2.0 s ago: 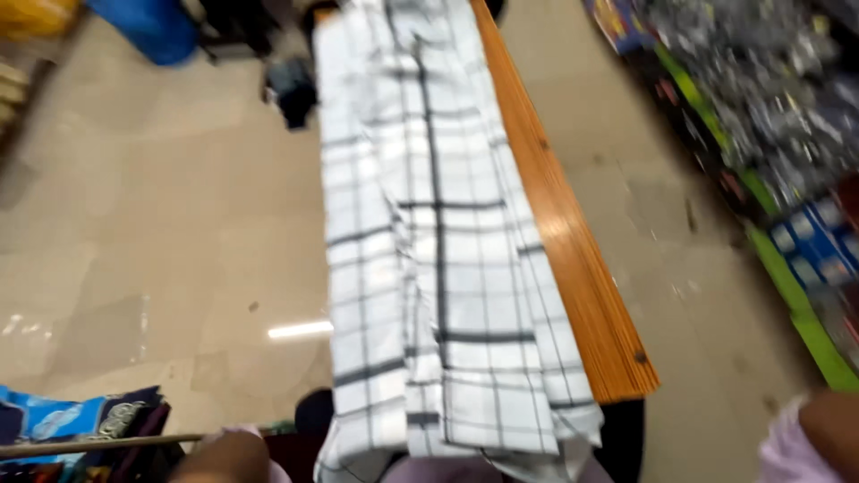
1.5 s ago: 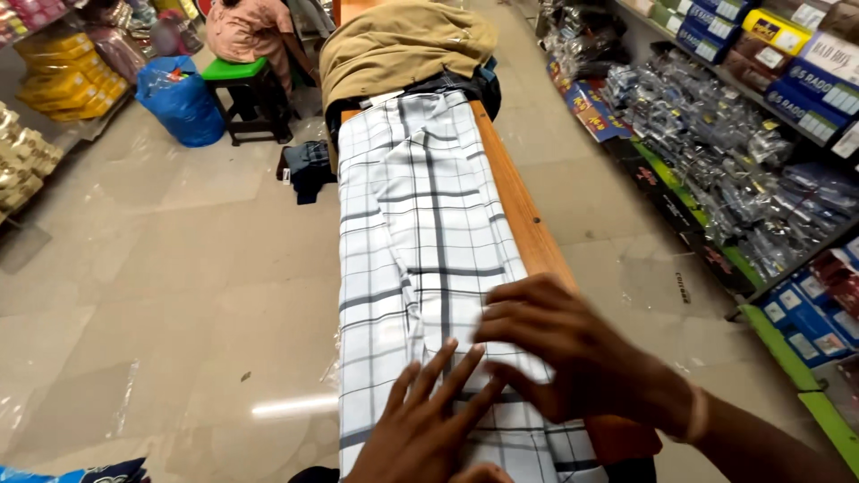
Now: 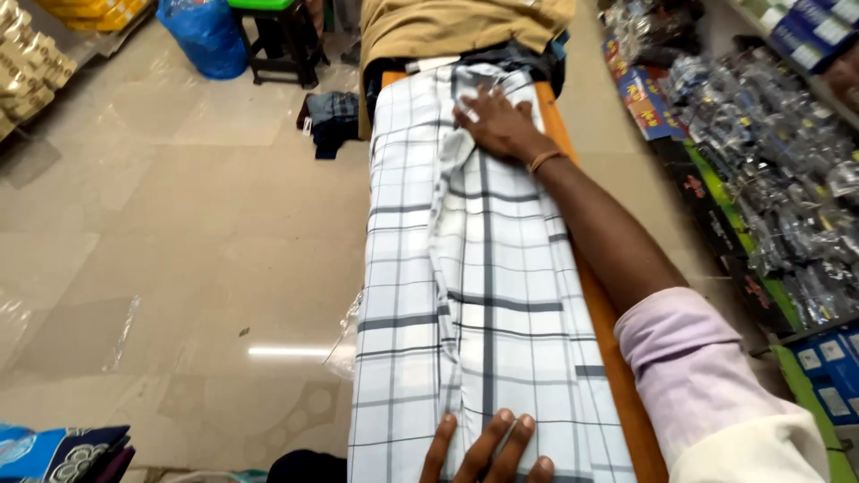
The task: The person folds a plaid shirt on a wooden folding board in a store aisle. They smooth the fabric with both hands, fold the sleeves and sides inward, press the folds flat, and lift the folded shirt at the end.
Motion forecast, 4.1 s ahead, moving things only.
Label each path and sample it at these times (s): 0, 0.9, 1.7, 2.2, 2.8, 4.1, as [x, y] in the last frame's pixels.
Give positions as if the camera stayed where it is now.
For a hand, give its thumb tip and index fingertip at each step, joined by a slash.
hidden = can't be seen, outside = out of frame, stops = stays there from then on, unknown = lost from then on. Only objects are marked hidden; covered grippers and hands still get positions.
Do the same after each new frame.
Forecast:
white plaid shirt: [472, 282] [470, 284] [461, 270] [467, 279] [461, 276] [460, 270]
left hand: outside/[539, 447] outside/[559, 457] [433, 155]/[422, 155] [456, 157]/[449, 140] [511, 198]/[488, 161] [619, 441]/[592, 329]
right hand: [457, 111]/[465, 95] [502, 107]/[508, 104] [499, 101]/[501, 99] [487, 120]/[495, 109] [482, 126]/[490, 99] [487, 124]/[496, 96]

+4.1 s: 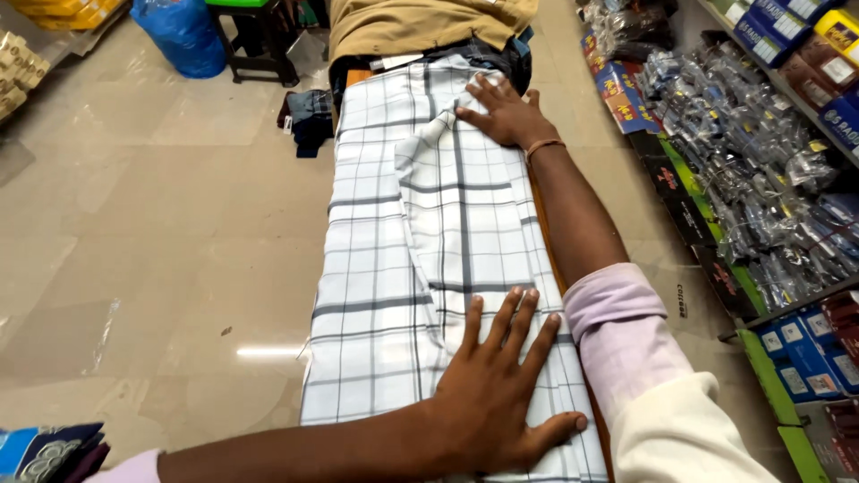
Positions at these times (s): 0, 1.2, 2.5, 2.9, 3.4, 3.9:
white plaid shirt: [432, 262] [436, 300] [441, 290] [442, 284] stops
left hand: [580, 421]/[555, 315] outside/[566, 402] outside/[573, 418] outside/[573, 420] outside/[584, 430] [561, 482]/[582, 427]
right hand: [459, 116]/[469, 88] [460, 195]/[477, 153] [461, 166]/[486, 112] [452, 178]/[475, 139] [462, 151]/[487, 112] [471, 165]/[493, 132]

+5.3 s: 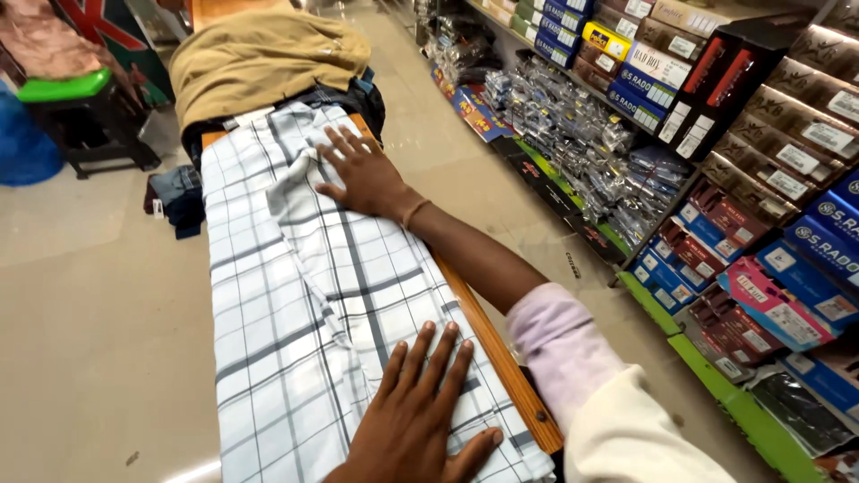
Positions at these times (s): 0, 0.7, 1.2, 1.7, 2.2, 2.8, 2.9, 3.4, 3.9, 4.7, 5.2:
white plaid shirt: [336, 295] [334, 286] [328, 288] [353, 301] [348, 293] [355, 298] [356, 290] [355, 292] [360, 298] [360, 295] [363, 290]
left hand: [495, 431]/[461, 342] [500, 431]/[465, 339] [495, 426]/[461, 337] [456, 342]/[409, 245] [522, 477]/[504, 384] [498, 456]/[506, 388] [501, 457]/[504, 387] [506, 449]/[505, 392] [509, 447]/[513, 397] [506, 450]/[513, 401] outside
right hand: [315, 193]/[318, 154] [330, 192]/[339, 153] [329, 216]/[336, 180] [341, 201]/[342, 170] [330, 203]/[340, 172] [326, 189]/[332, 158] [325, 184]/[330, 153] [334, 169]/[340, 143] [290, 186]/[286, 164] [289, 188]/[282, 159] [256, 201]/[240, 167]

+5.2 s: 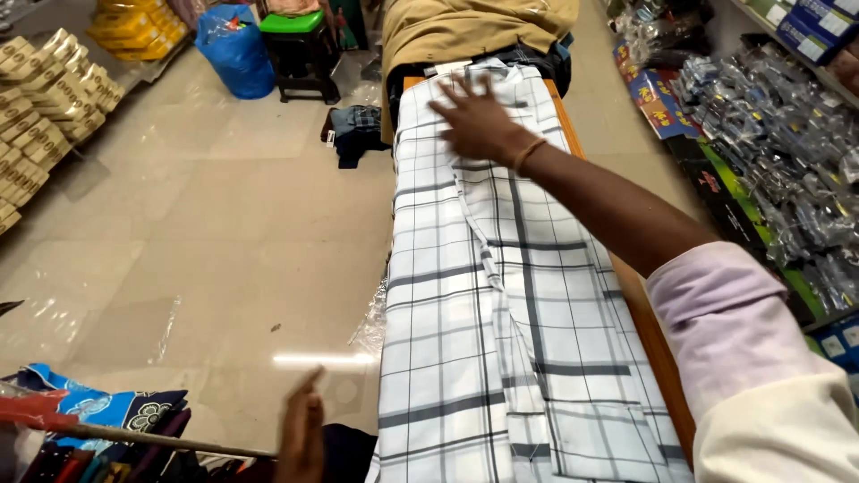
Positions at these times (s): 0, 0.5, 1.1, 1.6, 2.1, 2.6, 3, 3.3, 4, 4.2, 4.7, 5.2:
white plaid shirt: [494, 255] [478, 252] [466, 240] [464, 247] [491, 258] [503, 262] [496, 275] [515, 255] [513, 254] [514, 267] [515, 255] [515, 273]
left hand: [320, 421]/[333, 378] [360, 271]/[392, 280] [349, 185]/[362, 180] [336, 103]/[349, 110] [432, 21]/[430, 31] [539, 74]/[487, 90] [495, 146]/[472, 151] [501, 190]/[468, 150] [375, 167]/[376, 129] [389, 177]/[384, 141] [373, 30]/[370, 39] [474, 215]/[465, 223]
right hand: [437, 140]/[431, 105] [343, 465]/[327, 450] [339, 431]/[340, 424] [341, 448]/[334, 444] outside/[389, 474] outside outside [541, 450]/[532, 416] [505, 478]/[454, 411] outside/[458, 423] outside/[463, 422] [568, 364]/[580, 343]

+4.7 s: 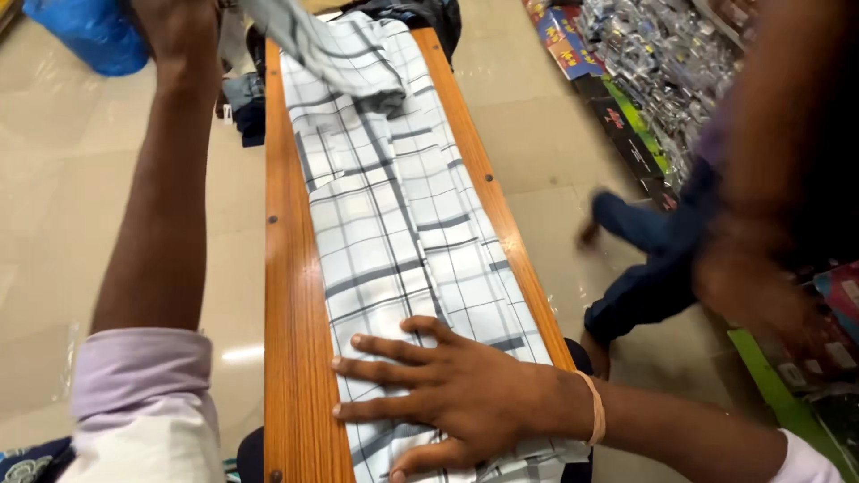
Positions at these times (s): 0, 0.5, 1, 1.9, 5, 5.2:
white plaid shirt: [400, 228] [382, 272] [402, 264] [369, 295] [402, 304] [402, 304]
left hand: outside/[184, 4] [329, 198]/[328, 206] [358, 220]/[336, 172] [324, 268]/[295, 217] [283, 459]/[287, 433] [281, 438]/[282, 411]
right hand: [399, 479]/[338, 420] [431, 340]/[438, 318] [470, 252]/[493, 215] [386, 398]/[351, 334] [544, 124]/[547, 80] [519, 255]/[513, 211]

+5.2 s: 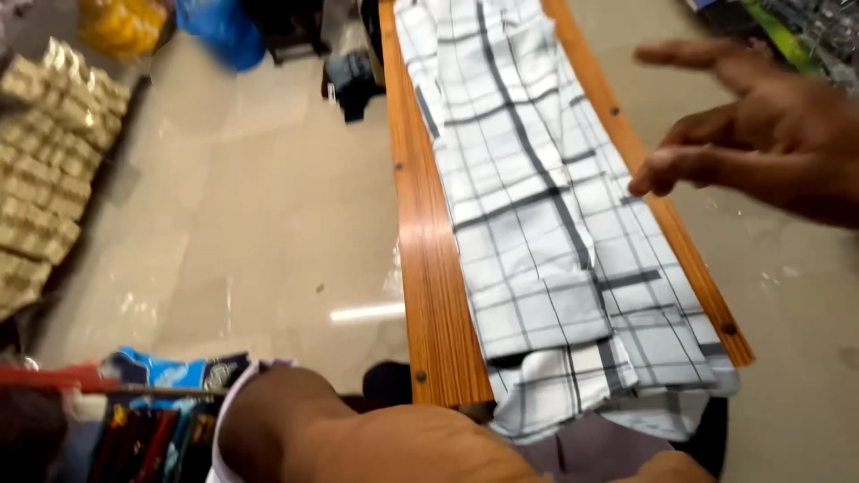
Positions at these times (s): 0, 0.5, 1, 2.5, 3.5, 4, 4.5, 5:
white plaid shirt: [537, 201] [537, 201] [537, 201] [537, 201] [509, 156] [500, 133] [504, 119] [489, 132]
right hand: [655, 146]/[648, 95] [515, 260]/[481, 203] [539, 249]/[523, 226] [568, 37]/[538, 11] [418, 50]/outside [404, 51]/outside [405, 12]/outside [421, 83]/[422, 26]

